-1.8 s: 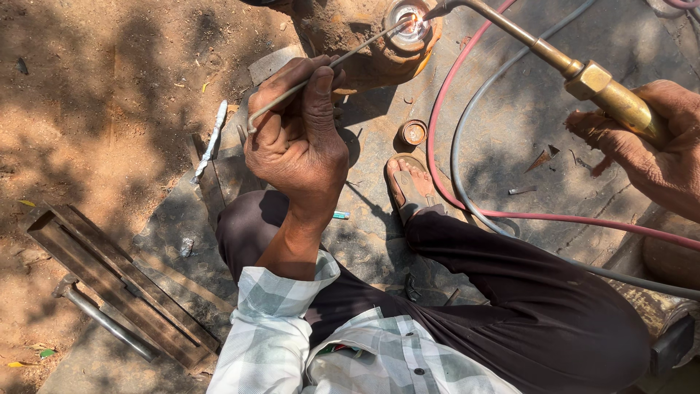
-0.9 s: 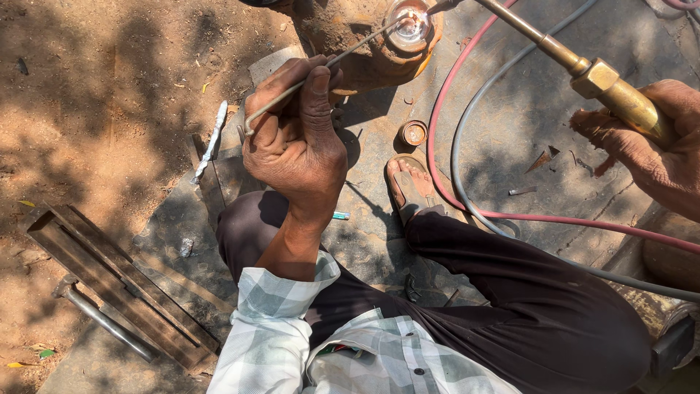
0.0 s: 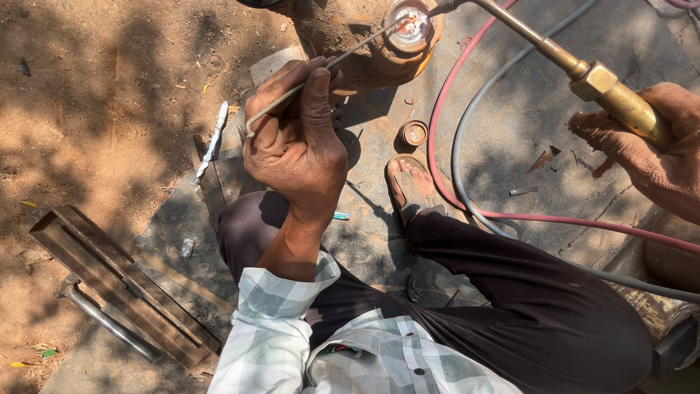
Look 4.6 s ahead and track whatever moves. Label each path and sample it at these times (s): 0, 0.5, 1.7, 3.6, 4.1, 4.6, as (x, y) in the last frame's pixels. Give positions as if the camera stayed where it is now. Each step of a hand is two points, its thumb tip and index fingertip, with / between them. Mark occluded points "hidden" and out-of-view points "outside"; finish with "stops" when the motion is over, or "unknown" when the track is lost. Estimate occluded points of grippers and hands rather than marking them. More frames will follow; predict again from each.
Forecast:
thin filler rod with bent end: (324, 69) (327, 70) (329, 68) (234, 325) (250, 346) (262, 362)
left hand: (321, 82)/(310, 72) (323, 83)/(308, 71) (322, 80)/(311, 71) (244, 296)/(240, 290) unknown

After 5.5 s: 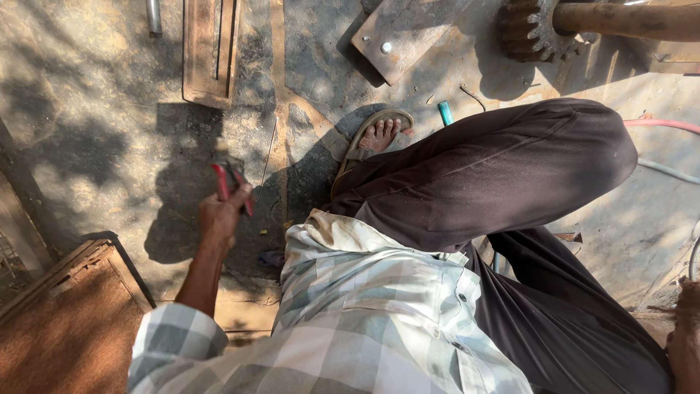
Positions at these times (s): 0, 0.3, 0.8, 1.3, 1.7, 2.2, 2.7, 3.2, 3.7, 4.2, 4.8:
thin filler rod with bent end: (269, 153) (269, 153) (269, 153) (269, 153) (269, 153) (269, 153) (269, 153) (269, 153) (269, 153) (269, 153) (391, 82)
red-handled pliers: (229, 175) (360, 115) (387, 96) (388, 93) (389, 74) outside outside outside (516, 48) (294, 192) hidden
small silver metal plug: (386, 47) (386, 47) (386, 47) (390, 47) (404, 9) outside outside outside outside stops
left hand: (259, 156)/(257, 159) (381, 152)/(401, 121) (404, 130)/(422, 112) (401, 117)/(426, 102) (404, 118)/(428, 100) (633, 175)/(686, 188) (672, 124)/outside (698, 122)/outside (506, 127)/(520, 117) (303, 194)/(293, 190) (294, 144)/(285, 146)
right hand: (683, 279)/(675, 274) (677, 279)/(670, 274) (665, 283)/(662, 279) (654, 286)/(652, 284) (671, 300)/(670, 297) outside/(698, 330) (665, 320)/(652, 324) (662, 318)/(651, 323) (654, 331)/(649, 332) unknown

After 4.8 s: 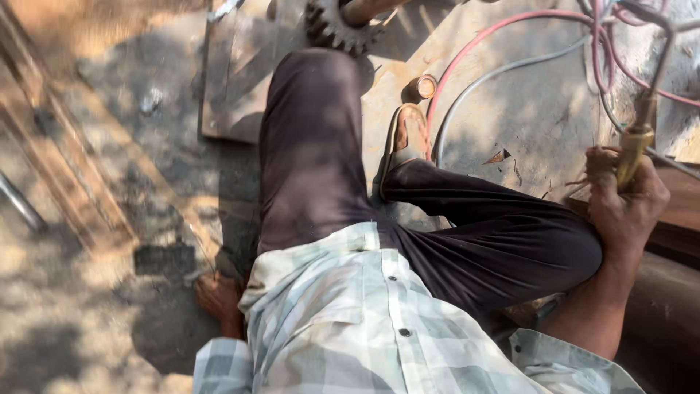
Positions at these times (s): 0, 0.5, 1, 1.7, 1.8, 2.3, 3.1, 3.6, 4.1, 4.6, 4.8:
brass gas welding torch: (645, 109) (615, 67) (585, 60) (572, 68) (568, 70) (571, 64) (566, 64) (566, 73) (559, 93) (552, 97) (558, 94)
thin filler rod with bent end: (189, 174) (172, 9) outside outside outside outside outside outside outside outside outside
left hand: (209, 241)/(203, 246) (186, 33)/outside outside outside outside outside outside outside outside outside outside
right hand: (604, 158)/(606, 153) (600, 127)/(607, 121) (578, 113)/(587, 100) (571, 119)/(575, 106) (567, 123)/(572, 111) (571, 115)/(574, 101) (567, 119)/(573, 102) (568, 126)/(574, 110) (555, 148)/(574, 151) (549, 149)/(562, 158) (552, 145)/(561, 148)

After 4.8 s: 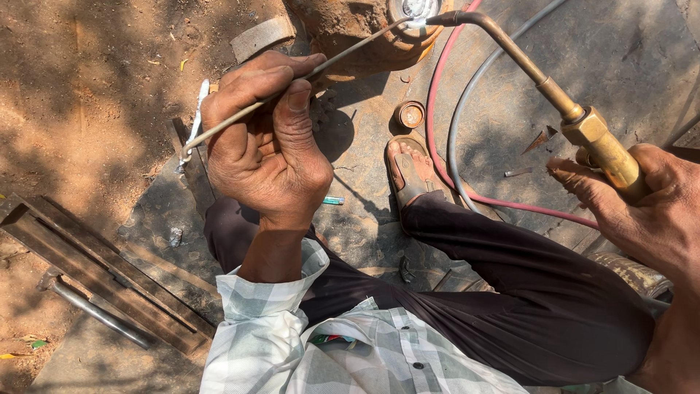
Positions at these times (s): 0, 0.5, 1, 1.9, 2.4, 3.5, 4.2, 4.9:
brass gas welding torch: (563, 102) (569, 97) (561, 96) (560, 96) (563, 94) (560, 93) (552, 96) (549, 81)
thin filler rod with bent end: (296, 81) (306, 75) (309, 78) (313, 78) (316, 80) (316, 81) (315, 76) (308, 78)
left hand: (301, 83)/(275, 71) (314, 77)/(293, 65) (315, 80)/(299, 72) (318, 82)/(302, 73) (321, 82)/(305, 74) (321, 82)/(306, 76) (318, 78)/(303, 75) (309, 81)/(294, 76)
right hand: (567, 176)/(585, 171) (583, 165)/(589, 147) (574, 165)/(582, 148) (571, 166)/(579, 151) (574, 163)/(583, 149) (566, 163)/(572, 148) (566, 166)/(573, 143) (563, 151)/(573, 124)

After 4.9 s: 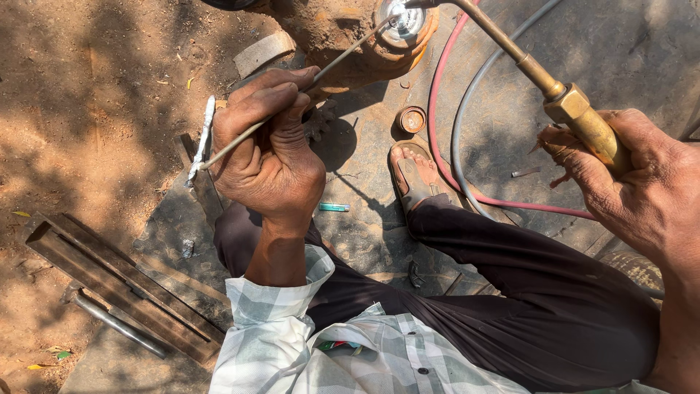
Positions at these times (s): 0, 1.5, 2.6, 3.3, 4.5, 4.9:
right hand: (563, 150)/(573, 122) (564, 146)/(573, 116) (560, 151)/(566, 118) (565, 161)/(571, 135) (568, 164)/(569, 131) (571, 165)/(572, 132)

